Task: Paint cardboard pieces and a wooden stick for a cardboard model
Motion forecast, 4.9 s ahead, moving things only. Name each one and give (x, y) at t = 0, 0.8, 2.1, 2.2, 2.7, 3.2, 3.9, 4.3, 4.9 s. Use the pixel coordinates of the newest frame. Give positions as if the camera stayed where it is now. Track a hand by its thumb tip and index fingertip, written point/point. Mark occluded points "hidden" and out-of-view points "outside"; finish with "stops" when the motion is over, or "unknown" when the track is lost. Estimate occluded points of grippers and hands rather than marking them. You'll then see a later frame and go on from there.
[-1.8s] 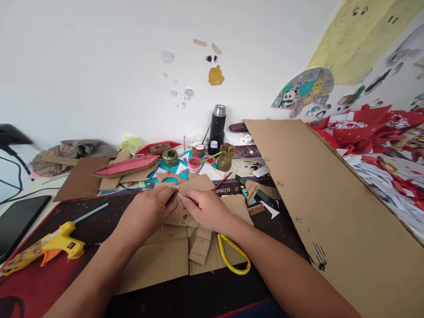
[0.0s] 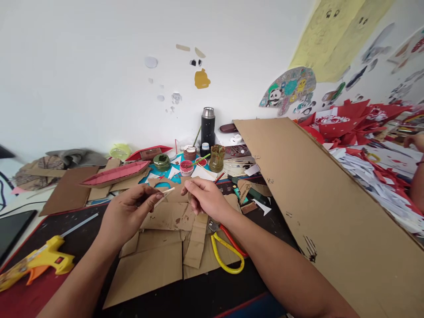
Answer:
small wooden stick: (168, 192) (175, 205) (172, 200) stops
left hand: (160, 193)/(157, 201) (172, 200)/(173, 203) (168, 200)/(170, 202) (169, 200)/(170, 201) (168, 200)/(170, 200) (169, 197)/(171, 194) (170, 201)/(173, 203) (170, 200)/(173, 201) (170, 197)/(171, 198)
right hand: (181, 182)/(182, 194) (168, 199)/(174, 203) (171, 204)/(172, 209) (170, 204)/(172, 209) (169, 204)/(172, 210) (171, 198)/(174, 208) (172, 202)/(173, 213) (172, 201)/(175, 213) (169, 199)/(171, 211)

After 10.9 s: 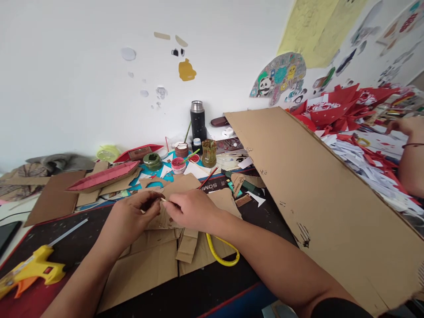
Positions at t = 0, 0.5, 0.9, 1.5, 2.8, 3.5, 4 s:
left hand: (160, 201)/(163, 199) (162, 198)/(162, 198) (161, 193)/(162, 197) (160, 198)/(161, 199) (157, 202)/(151, 207) (158, 203)/(158, 204) (155, 199)/(160, 201)
right hand: (162, 204)/(172, 213) (163, 201)/(172, 213) (163, 195)/(170, 210) (163, 198)/(178, 210) (156, 202)/(169, 214) (157, 198)/(173, 212) (159, 200)/(167, 215)

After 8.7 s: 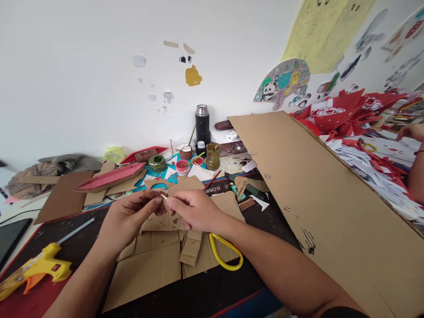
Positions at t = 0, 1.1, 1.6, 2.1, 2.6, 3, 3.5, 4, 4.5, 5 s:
left hand: (165, 199)/(165, 201) (164, 200)/(167, 198) (162, 199)/(166, 195) (163, 200)/(169, 195) (163, 198)/(168, 195) (167, 196)/(166, 200) (167, 197)/(167, 194) (163, 199)/(168, 195) (162, 200)/(170, 196) (166, 205)/(161, 220)
right hand: (164, 200)/(172, 215) (164, 197)/(178, 211) (168, 198)/(172, 212) (169, 199)/(176, 213) (169, 200)/(174, 213) (167, 198)/(174, 210) (167, 193)/(177, 207) stops

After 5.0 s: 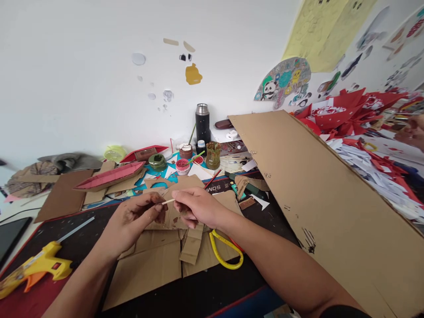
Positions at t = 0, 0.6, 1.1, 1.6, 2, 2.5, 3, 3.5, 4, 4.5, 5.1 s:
small wooden stick: (168, 201) (166, 196) (167, 195) (167, 195) (167, 196) (168, 196) (166, 202) (166, 200) (165, 198) (168, 201) (176, 197)
left hand: (166, 204)/(161, 219) (163, 196)/(163, 206) (163, 197)/(166, 197) (165, 197)/(165, 194) (162, 196)/(162, 198) (164, 197)/(165, 197) (162, 201)/(159, 204) (161, 201)/(159, 201) (163, 197)/(161, 197) (166, 203)/(165, 202) (169, 206)/(167, 216)
right hand: (168, 193)/(177, 208) (167, 193)/(174, 210) (167, 197)/(176, 213) (166, 195)/(174, 212) (168, 197)/(176, 214) (168, 200)/(180, 215) (165, 204)/(179, 218) (165, 202)/(177, 217) (165, 195)/(174, 212) (167, 195)/(175, 211) (167, 192)/(177, 209)

